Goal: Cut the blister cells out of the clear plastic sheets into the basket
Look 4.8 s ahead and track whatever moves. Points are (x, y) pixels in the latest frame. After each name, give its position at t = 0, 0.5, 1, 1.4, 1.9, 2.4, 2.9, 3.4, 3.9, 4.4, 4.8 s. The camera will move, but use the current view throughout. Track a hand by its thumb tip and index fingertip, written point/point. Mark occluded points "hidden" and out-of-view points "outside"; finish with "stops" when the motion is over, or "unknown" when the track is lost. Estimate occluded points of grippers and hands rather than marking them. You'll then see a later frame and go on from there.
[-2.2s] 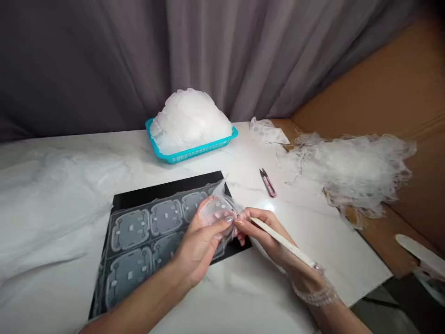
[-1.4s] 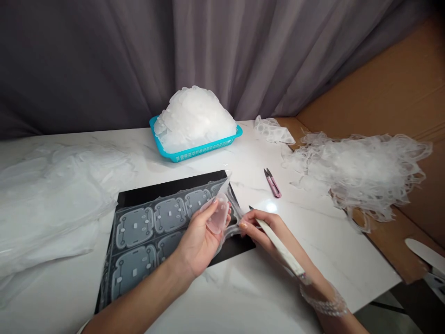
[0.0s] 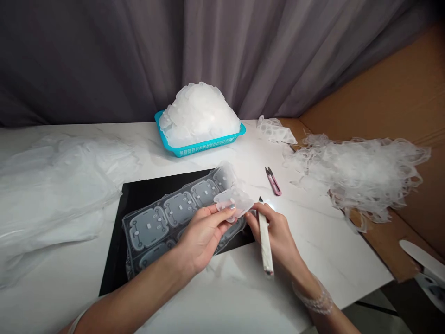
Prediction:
white craft knife: (265, 239) (282, 193) (276, 213) (264, 207) (266, 213) (261, 209) (311, 241) (313, 239) (293, 251) (327, 237) (325, 217)
clear plastic blister sheet: (174, 232) (178, 229) (175, 229) (176, 229) (175, 228) (175, 228) (178, 224) stops
translucent blister cell: (234, 201) (235, 216) (225, 217) (222, 216) (221, 215) (229, 217) (234, 219) (239, 222) (235, 219) (244, 227) (245, 230)
translucent blister cell: (224, 176) (226, 178) (214, 183) (225, 178) (211, 189) (220, 184) (223, 181) stops
left hand: (234, 206)/(238, 201) (240, 221)/(242, 216) (238, 209)/(237, 207) (233, 206)/(233, 206) (234, 207)/(236, 211) (242, 208)/(246, 208) (243, 215)/(254, 199) (236, 201)/(239, 188) (234, 204)/(240, 212) (237, 221)/(230, 243) (240, 222)/(240, 244)
right hand: (245, 212)/(242, 214) (243, 189)/(267, 193) (234, 196)/(256, 198) (239, 188)/(255, 194) (232, 201)/(248, 199) (244, 191)/(257, 193) (253, 215)/(290, 229) (258, 202)/(288, 219) (246, 222)/(277, 249) (255, 202)/(283, 219) (256, 200)/(280, 214)

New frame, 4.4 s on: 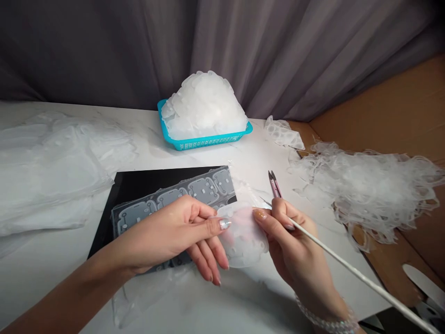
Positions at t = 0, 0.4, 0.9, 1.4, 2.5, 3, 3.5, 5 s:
white craft knife: (341, 262) (340, 237) (336, 265) (322, 278) (361, 258) (361, 245) (307, 275) (325, 265)
translucent blister cell: (243, 236) (244, 239) (246, 232) (240, 229) (253, 234) (261, 240) (237, 225) (257, 206)
left hand: (236, 229)/(225, 253) (239, 231)/(237, 257) (235, 233)/(231, 255) (245, 221)/(254, 235) (236, 227)/(243, 243) (236, 235)/(249, 255) (238, 231)/(233, 209) (216, 197)/(214, 186)
right hand: (258, 209)/(287, 232) (259, 206)/(284, 225) (263, 224)/(304, 248) (255, 249)/(304, 293) (273, 206)/(304, 222) (284, 208)/(311, 225) (257, 238)/(285, 277) (282, 205)/(308, 223)

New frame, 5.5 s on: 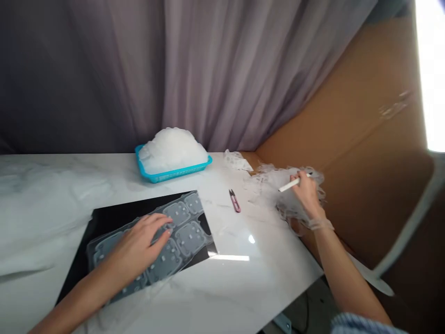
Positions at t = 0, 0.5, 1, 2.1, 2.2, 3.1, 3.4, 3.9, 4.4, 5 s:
white craft knife: (293, 183) (253, 191) (207, 201) (196, 206) (194, 208) (182, 237) (205, 211) (244, 182) (226, 198) (205, 219)
clear plastic blister sheet: (154, 255) (148, 261) (152, 262) (146, 270) (144, 272) (150, 272) (154, 268) (148, 267) (147, 262) (147, 269)
translucent blister cell: (194, 203) (194, 203) (194, 203) (194, 203) (194, 203) (194, 203) (190, 202) (220, 188) (186, 224) (178, 214)
left hand: (169, 225)/(172, 219) (160, 225)/(160, 209) (153, 243)/(153, 221) (179, 236)/(181, 215) (179, 236)/(181, 214) (176, 236)/(179, 216) (176, 236)/(181, 216) (177, 220)/(184, 212) (186, 211)/(190, 213) (179, 205)/(179, 206)

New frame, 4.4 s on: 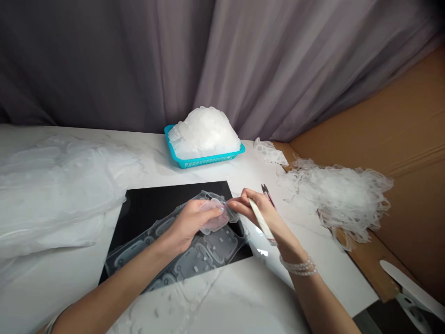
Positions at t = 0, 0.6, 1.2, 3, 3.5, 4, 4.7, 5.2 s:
white craft knife: (272, 199) (243, 218) (273, 237) (228, 118) (245, 205) (220, 224) (216, 243) (193, 269)
clear plastic blister sheet: (184, 257) (182, 262) (178, 259) (178, 259) (172, 262) (163, 276) (165, 276) (169, 274)
translucent blister cell: (215, 216) (207, 205) (213, 208) hidden hidden hidden hidden hidden
left hand: (227, 208)/(229, 210) (219, 200)/(217, 201) (215, 193)/(221, 191) (179, 181)/(193, 180) (181, 252)/(194, 229) (181, 252)/(191, 230) (181, 254)/(189, 233) (179, 252)/(188, 229)

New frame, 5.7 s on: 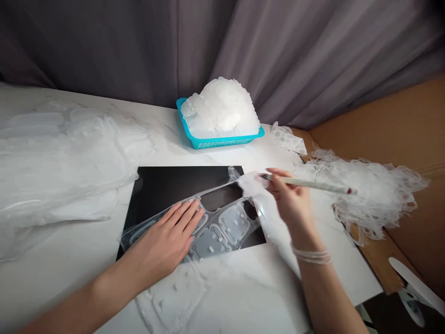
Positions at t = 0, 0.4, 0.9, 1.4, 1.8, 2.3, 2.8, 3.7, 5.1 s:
white craft knife: (307, 184) (315, 197) (255, 205) (247, 206) (260, 200) (270, 213) (254, 206) (319, 243) (327, 239)
clear plastic blister sheet: (189, 246) (190, 248) (193, 252) (191, 248) (193, 248) (194, 247) (191, 248) (194, 255) (194, 255)
translucent blister cell: (253, 184) (238, 189) (215, 219) (202, 204) (208, 212) (212, 211) (217, 212) (225, 217) (241, 196)
left hand: (193, 235)/(203, 212) (206, 190)/(221, 204) (227, 205)/(228, 211) (208, 189)/(209, 191) (220, 197)/(216, 199) (231, 201)/(221, 192) (241, 214)/(232, 196) (244, 205)/(231, 185) (240, 223)/(246, 224)
right hand: (272, 177)/(267, 174) (265, 190)/(252, 187) (217, 196)/(241, 197) (233, 185)/(248, 195) (225, 200)/(244, 194) (233, 198)/(252, 198) (239, 186)/(255, 194) (253, 203)/(287, 217) (262, 193)/(291, 215)

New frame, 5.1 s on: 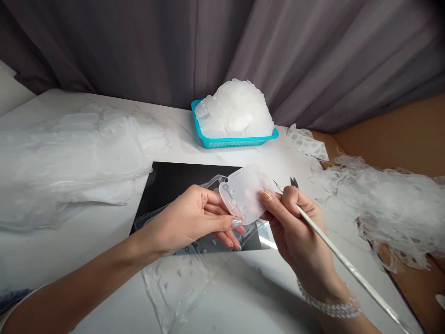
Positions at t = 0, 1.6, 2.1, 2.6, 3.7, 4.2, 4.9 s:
white craft knife: (334, 248) (286, 102) (283, 125) (254, 132) (241, 110) (236, 114) (259, 195)
left hand: (240, 221)/(247, 223) (204, 168)/(213, 174) (204, 174)/(210, 176) (211, 179)/(215, 182) (233, 114)/(231, 101) (228, 115)/(229, 106) (217, 180)/(217, 169)
right hand: (265, 192)/(298, 219) (270, 102)/(269, 99) (276, 119)/(278, 115) (253, 124)/(255, 118) (241, 103)/(241, 99) (238, 109)/(238, 105) (249, 193)/(262, 190)

